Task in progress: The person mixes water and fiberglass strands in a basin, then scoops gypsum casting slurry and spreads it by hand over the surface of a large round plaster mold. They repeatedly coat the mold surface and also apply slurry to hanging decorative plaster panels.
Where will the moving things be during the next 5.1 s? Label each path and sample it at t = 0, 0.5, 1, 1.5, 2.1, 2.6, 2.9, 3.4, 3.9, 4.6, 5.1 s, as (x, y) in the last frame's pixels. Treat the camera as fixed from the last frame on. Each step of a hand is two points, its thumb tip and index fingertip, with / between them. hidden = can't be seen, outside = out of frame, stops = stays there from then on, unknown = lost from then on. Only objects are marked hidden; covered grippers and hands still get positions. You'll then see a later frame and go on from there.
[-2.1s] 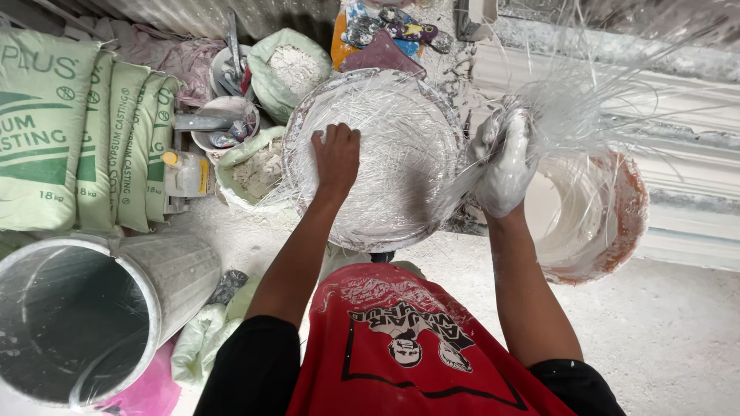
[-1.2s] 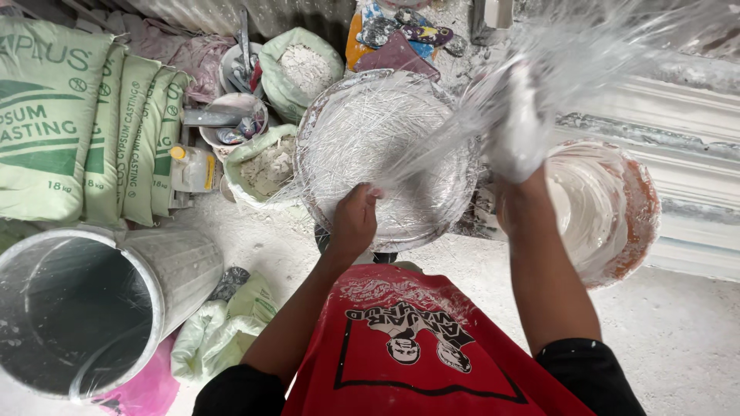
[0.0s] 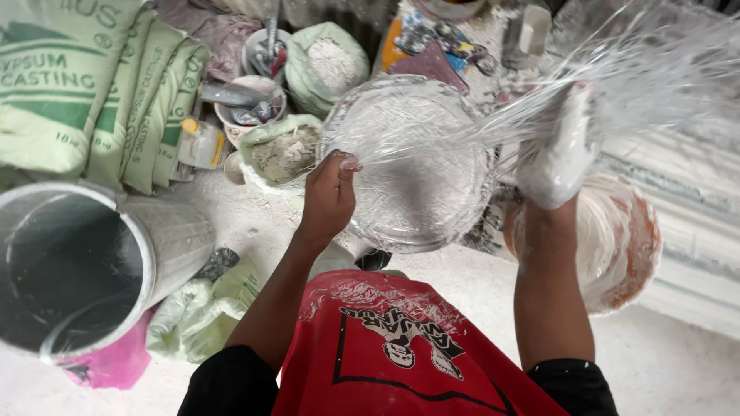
bunch of white fiberglass strands: (572, 102) (57, 111) outside outside hidden hidden hidden hidden hidden hidden hidden
left hand: (350, 162)/(354, 165) outside/(5, 283) outside outside outside (65, 190)/(119, 173) (248, 234)/(267, 224) (392, 162)/(383, 133) (433, 174)/(443, 185) (552, 38)/(542, 43) (530, 38)/(533, 44)
right hand: (549, 112)/(577, 81) (40, 157)/(36, 151) outside outside outside (35, 163)/(39, 186) (206, 167)/(196, 157) (433, 195)/(442, 193) (462, 166)/(463, 161) (547, 230)/(543, 223) (584, 322)/(582, 313)

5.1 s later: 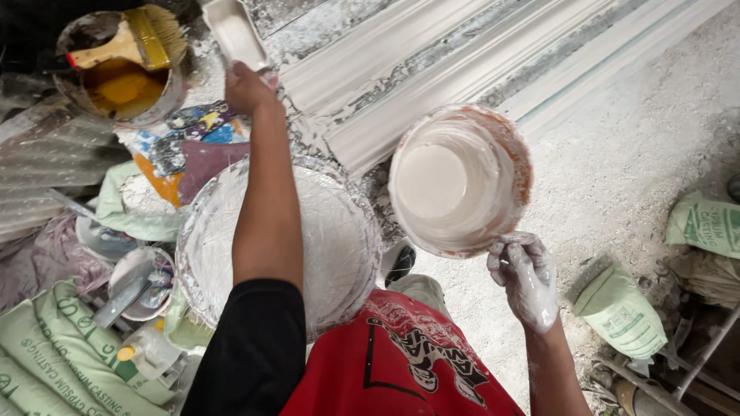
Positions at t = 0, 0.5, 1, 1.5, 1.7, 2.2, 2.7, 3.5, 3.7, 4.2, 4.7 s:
plaster-coated rectangular scoop: (236, 34) (388, 126) (411, 160) (393, 156) (394, 158) (399, 160) (418, 152) (272, 313) (291, 294) (296, 208) (193, 245)
left hand: (231, 51)/(241, 46) (376, 157)/(370, 138) (453, 195)/(440, 165) (420, 193)/(415, 166) (426, 201)/(415, 166) (436, 196)/(401, 171) (451, 212)/(428, 187) (274, 359)/(249, 343) (292, 343)/(270, 322) (299, 251)/(276, 234) (213, 286)/(180, 272)
right hand: (516, 247)/(509, 241) (541, 204)/(531, 201) (501, 203)/(495, 207) (491, 208)/(487, 211) (493, 207)/(487, 211) (490, 206)/(484, 210) (503, 252)/(504, 248) (377, 294)/(369, 290) (372, 294)/(364, 290) (371, 285)/(365, 278) (371, 283)/(369, 279)

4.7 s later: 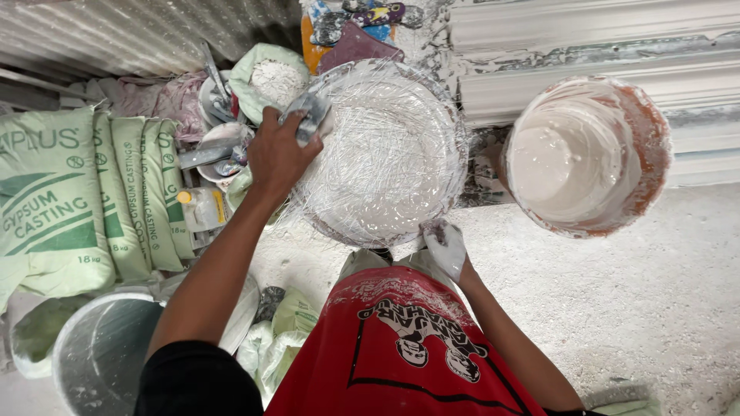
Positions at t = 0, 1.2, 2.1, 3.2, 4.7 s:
plaster-coated rectangular scoop: (308, 117) (362, 132) (567, 135) (544, 140) (322, 97)
left hand: (319, 140)/(302, 113) (359, 160)/(342, 129) (537, 173)/(545, 132) (508, 158)/(500, 123) (334, 125)/(322, 97)
right hand: (429, 234)/(428, 232) (427, 230)/(422, 223) (476, 242)/(471, 235) (514, 245)/(504, 238) (425, 220)/(422, 209)

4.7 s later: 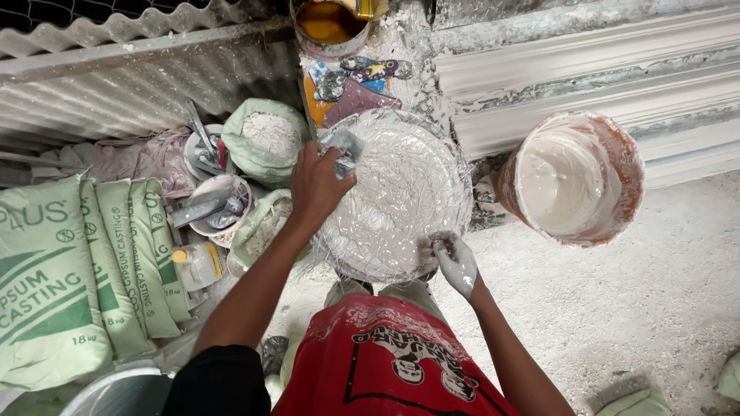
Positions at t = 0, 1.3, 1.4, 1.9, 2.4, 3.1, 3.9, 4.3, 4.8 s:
plaster-coated rectangular scoop: (342, 151) (416, 38) stops
left hand: (354, 174)/(341, 151) (297, 211)/(298, 209) (300, 220)/(302, 219) (304, 215)/(303, 213) (305, 215)/(305, 211) (306, 224)/(306, 219) (304, 218)/(304, 217) stops
right hand: (439, 248)/(434, 238) (375, 229)/(383, 193) (374, 214)/(387, 179) (344, 214)/(355, 177) (336, 214)/(335, 181) (369, 169)/(388, 137) (376, 202)/(378, 166) (391, 234)/(389, 198) (342, 246)/(328, 214)

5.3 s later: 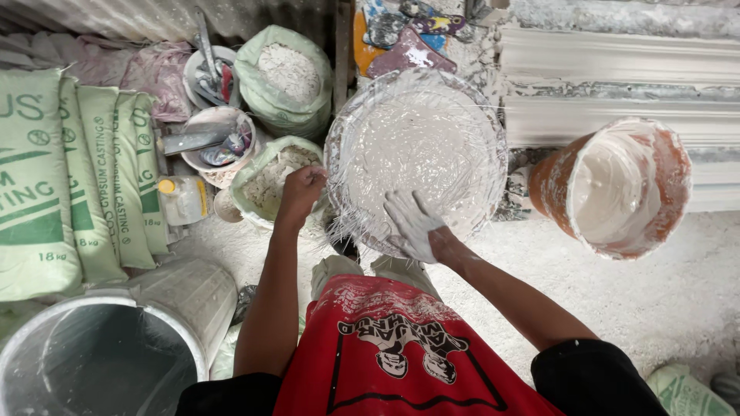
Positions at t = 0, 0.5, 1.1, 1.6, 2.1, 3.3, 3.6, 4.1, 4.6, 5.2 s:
left hand: (328, 175)/(330, 172) (326, 180)/(329, 176) (327, 182)/(327, 177) (327, 183)/(328, 180) (325, 188)/(326, 187) (325, 192)/(327, 190) (325, 188)/(326, 187) stops
right hand: (388, 231)/(390, 195) (358, 234)/(372, 196) (415, 238)/(431, 206) (432, 192)/(446, 161) (427, 177)/(446, 143) (407, 142)/(434, 117) (385, 131)/(409, 102) (363, 151)/(372, 116) (428, 149)/(448, 121) (431, 185)/(465, 164)

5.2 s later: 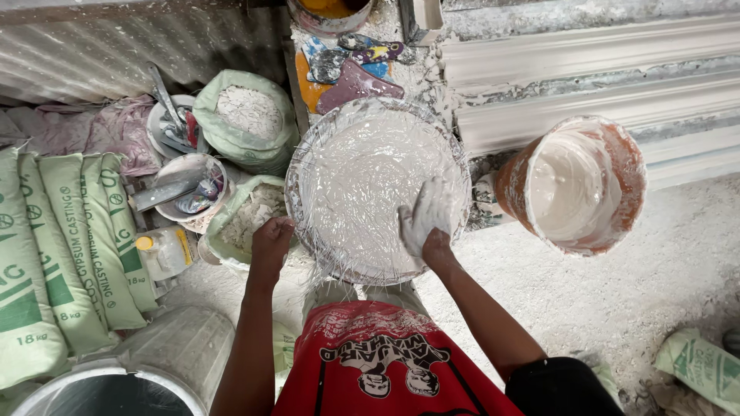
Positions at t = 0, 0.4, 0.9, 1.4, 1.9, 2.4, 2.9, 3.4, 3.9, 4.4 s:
brush with purple patterned handle: (361, 58) (361, 58) (361, 58) (361, 58) (361, 58) (361, 58) (361, 59) (299, 49) (278, 167) (334, 111)
left hand: (292, 223)/(295, 220) (292, 225)/(295, 222) (292, 217)/(295, 214) (295, 219)/(298, 215) (291, 222)/(295, 222) (283, 138)/(273, 123) (380, 49)/(378, 38) (314, 41)/(288, 23) (293, 182)/(279, 179) (333, 131)/(329, 120)
right hand: (398, 204)/(429, 179) (394, 216)/(421, 187) (339, 225)/(341, 188) (330, 237)/(327, 199) (335, 210)/(316, 218) (399, 153)/(391, 164) (423, 218)/(416, 212) (417, 224)/(412, 211) (387, 205)/(397, 173) (390, 195)/(396, 166)

